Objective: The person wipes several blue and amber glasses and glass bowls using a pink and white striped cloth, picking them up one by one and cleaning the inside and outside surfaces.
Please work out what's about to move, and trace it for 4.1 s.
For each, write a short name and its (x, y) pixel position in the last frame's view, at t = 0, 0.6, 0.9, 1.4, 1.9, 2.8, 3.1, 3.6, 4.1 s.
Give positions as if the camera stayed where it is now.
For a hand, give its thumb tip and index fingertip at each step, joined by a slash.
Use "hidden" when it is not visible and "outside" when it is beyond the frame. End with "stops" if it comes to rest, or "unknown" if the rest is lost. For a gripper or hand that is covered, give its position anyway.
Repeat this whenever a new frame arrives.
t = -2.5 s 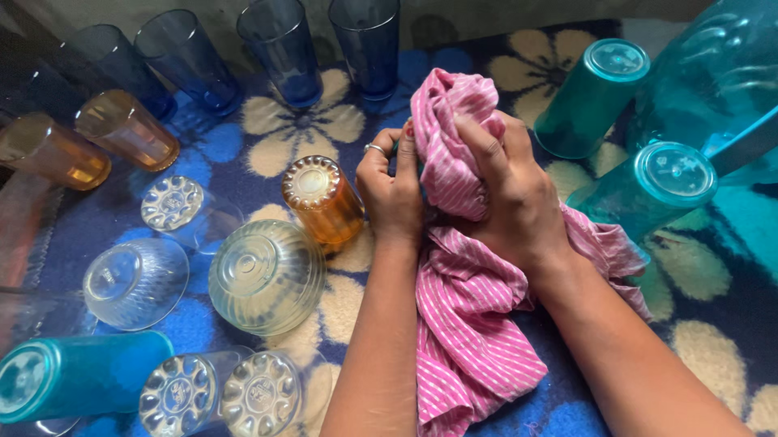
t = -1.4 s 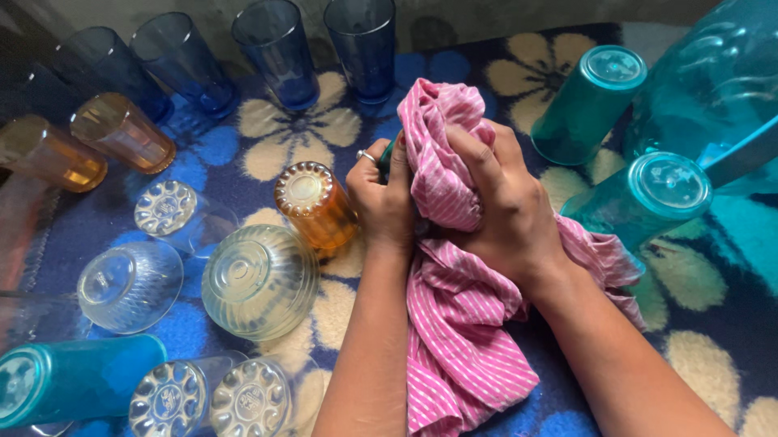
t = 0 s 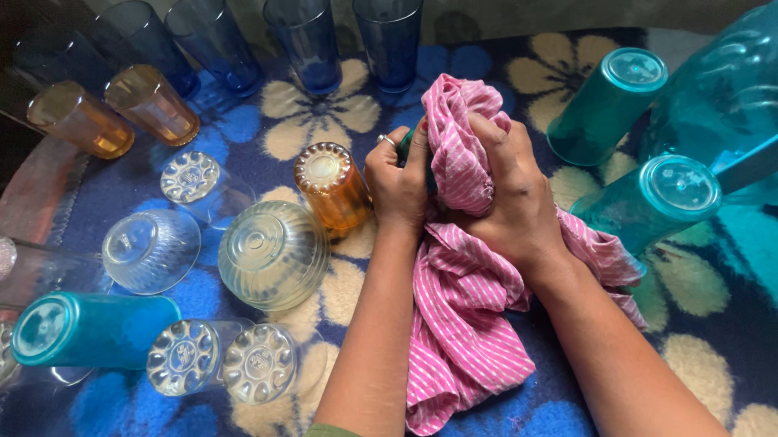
teal plastic tumbler: (413, 148) (413, 149) (412, 150) (413, 150) (416, 153) (435, 148) (400, 152) (440, 146) (403, 157)
left hand: (425, 122)/(430, 152) (425, 121)/(427, 157) (423, 124)/(428, 151) (422, 124)/(426, 155) (423, 120)/(426, 157) (417, 126)/(416, 164) (414, 132)/(425, 147) (406, 118)/(397, 170) (418, 128)/(416, 166)
right hand: (438, 215)/(472, 115) (437, 212)/(473, 112) (438, 212)/(470, 115) (440, 213)/(472, 112) (439, 216)/(473, 112) (447, 207)/(467, 105) (458, 177)/(444, 130) (450, 209)/(479, 94) (445, 215)/(473, 119)

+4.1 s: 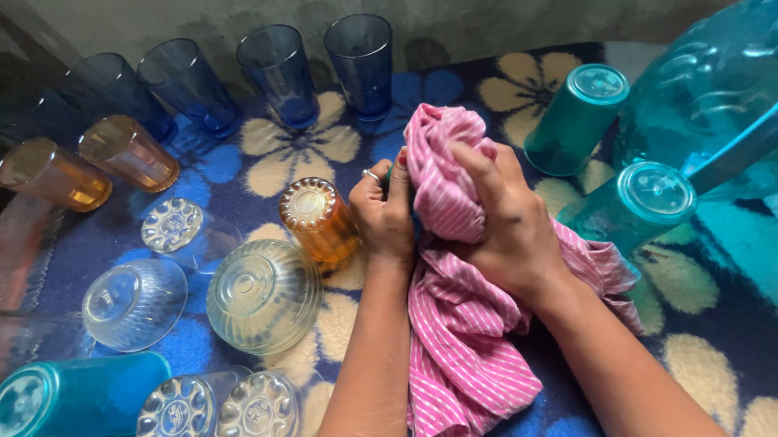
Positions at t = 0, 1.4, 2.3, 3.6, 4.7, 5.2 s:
pink and white striped cloth: (462, 289) (459, 287) (460, 287) (457, 257) (420, 264) (443, 294)
teal plastic tumbler: (391, 185) (387, 177) (408, 179) (403, 168) (406, 168) (415, 179)
left hand: (403, 156)/(405, 193) (398, 153)/(406, 179) (408, 161)/(408, 186) (430, 169)/(416, 142) (382, 169)/(408, 173) (386, 147)/(410, 181)
right hand: (438, 240)/(456, 145) (447, 226)/(446, 153) (435, 231)/(462, 139) (450, 219)/(477, 178) (445, 242)/(426, 192) (473, 269)/(436, 223)

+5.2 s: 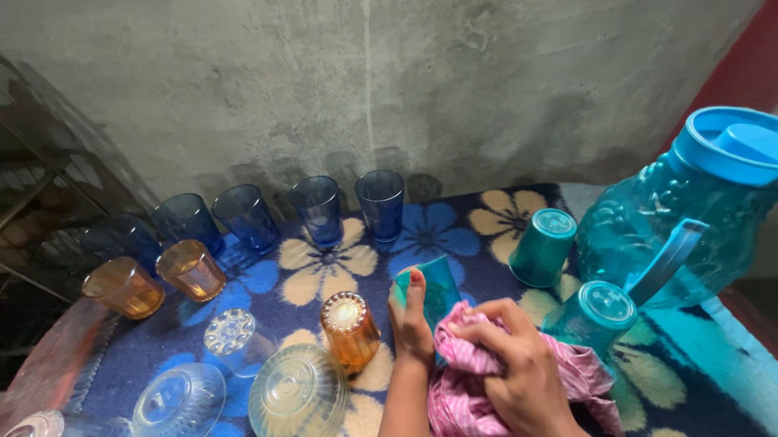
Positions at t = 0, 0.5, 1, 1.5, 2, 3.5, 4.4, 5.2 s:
pink and white striped cloth: (464, 382) (464, 360) (463, 356) (466, 382) (481, 358) (477, 390) (482, 398) (480, 402)
teal plastic tumbler: (433, 291) (417, 297) (418, 299) (429, 297) (430, 298) (451, 287) (442, 275) (444, 278)
left hand: (412, 269)/(428, 292) (412, 283)/(433, 280) (398, 278)/(435, 264) (392, 275)/(434, 276) (429, 288)/(431, 274) (444, 298)/(449, 263) (461, 281)/(432, 252) (453, 275)/(431, 250)
right hand: (484, 362)/(455, 328) (475, 304)/(455, 278) (468, 289)/(449, 268) (491, 348)/(464, 318) (467, 283)/(459, 274) (469, 335)/(466, 331) (432, 316)/(426, 301) (437, 333)/(433, 322)

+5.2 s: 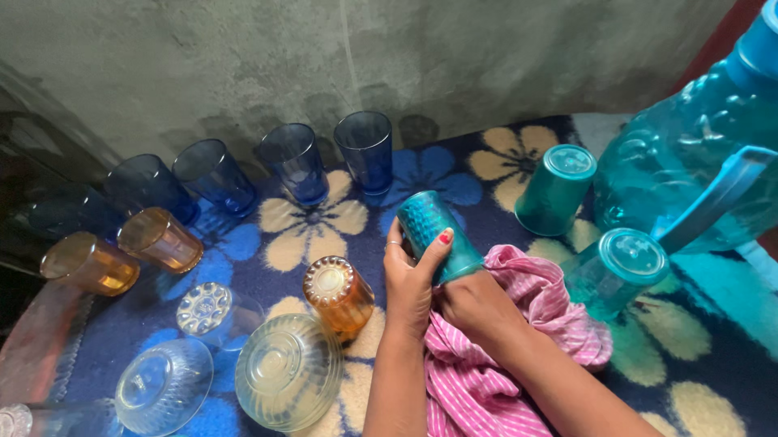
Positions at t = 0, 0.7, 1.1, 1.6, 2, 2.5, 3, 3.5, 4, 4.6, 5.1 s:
pink and white striped cloth: (480, 370) (466, 357) (467, 354) (462, 340) (465, 354) (464, 340) (466, 352) (475, 336) (454, 309) (478, 298) (511, 287)
teal plastic tumbler: (439, 237) (424, 235) (425, 225) (420, 227) (425, 226) (416, 223) (418, 230) (414, 231) (432, 223) (416, 237) (419, 151)
left hand: (447, 234)/(422, 206) (411, 238)/(420, 204) (426, 235)/(431, 222) (418, 235)/(432, 215) (423, 234)/(430, 216) (411, 233)/(422, 208) (427, 236)/(429, 219) (444, 243)/(408, 211) (445, 245)/(413, 214) (457, 250)/(397, 212) (395, 134)/(438, 131)
right hand: (433, 298)/(428, 286) (440, 282)/(425, 270) (434, 292)/(428, 272) (446, 268)/(424, 255) (441, 286)/(432, 274) (443, 264)/(437, 261) (441, 302)/(431, 272) (450, 296)/(450, 276) (458, 270)/(438, 249) (505, 257)/(513, 236) (435, 231)/(440, 56)

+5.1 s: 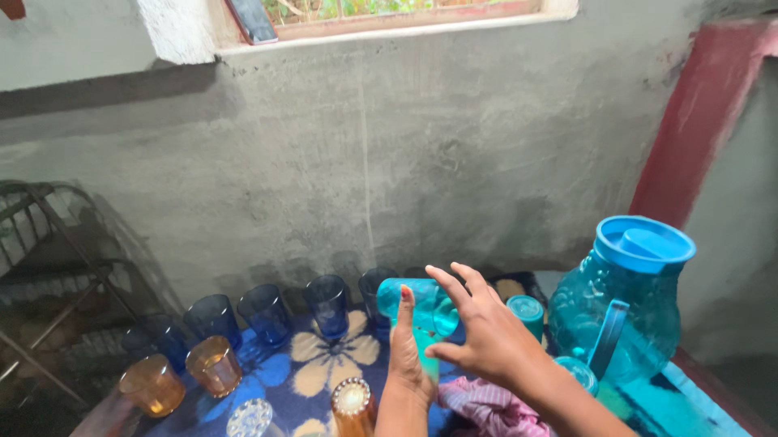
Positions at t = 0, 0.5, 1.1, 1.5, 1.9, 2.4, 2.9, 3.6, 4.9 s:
pink and white striped cloth: (489, 407) (489, 407) (489, 407) (489, 407) (489, 407) (489, 407) (487, 423) (449, 429) (467, 427)
teal plastic tumbler: (417, 303) (431, 278) (432, 289) (438, 290) stops
teal plastic tumbler: (525, 318) (525, 318) (525, 318) (525, 318) (511, 334) (418, 328) (430, 379) (407, 367) (413, 380)
left hand: (402, 291)/(428, 288) (433, 305)/(415, 292) (439, 313)/(420, 287) (437, 319)/(415, 302) (429, 308)/(418, 306) (393, 301)/(386, 313) (402, 338)/(408, 355) (390, 359)/(412, 360) (404, 362)/(403, 396)
right hand: (428, 354)/(427, 258) (434, 292)/(425, 246) (437, 300)/(437, 266) (460, 308)/(477, 285) (516, 338)/(505, 309) (458, 329)/(472, 283) (507, 421)/(508, 375) (426, 391)/(425, 350) (441, 376)/(432, 364)

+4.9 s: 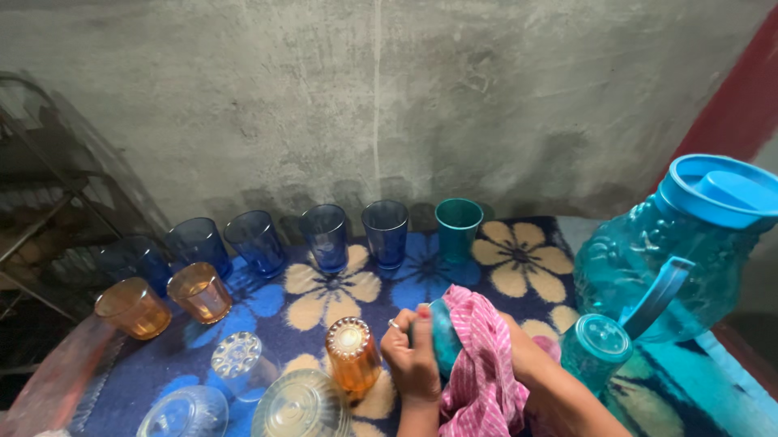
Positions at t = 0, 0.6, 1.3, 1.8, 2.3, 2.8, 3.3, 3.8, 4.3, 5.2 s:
pink and white striped cloth: (480, 370) (461, 376) (466, 361) (466, 351) (448, 350) (481, 348) (457, 358) stops
teal plastic tumbler: (444, 336) (444, 334) (445, 331) (446, 329) (449, 324) (452, 318) (426, 301) (432, 299) stops
left hand: (423, 307)/(420, 342) (425, 304)/(436, 314) (425, 303)/(432, 327) (426, 306)/(432, 319) (404, 290)/(429, 299) (401, 290)/(422, 313) (382, 283)/(408, 305) stops
right hand: (461, 322)/(451, 307) (458, 347)/(446, 309) (462, 320)/(460, 295) (464, 318)/(460, 294) (449, 346)/(454, 305) (523, 306)/(501, 279) (492, 341)/(482, 303) (492, 332)/(492, 303) (496, 322)/(497, 289) (494, 316)/(494, 286)

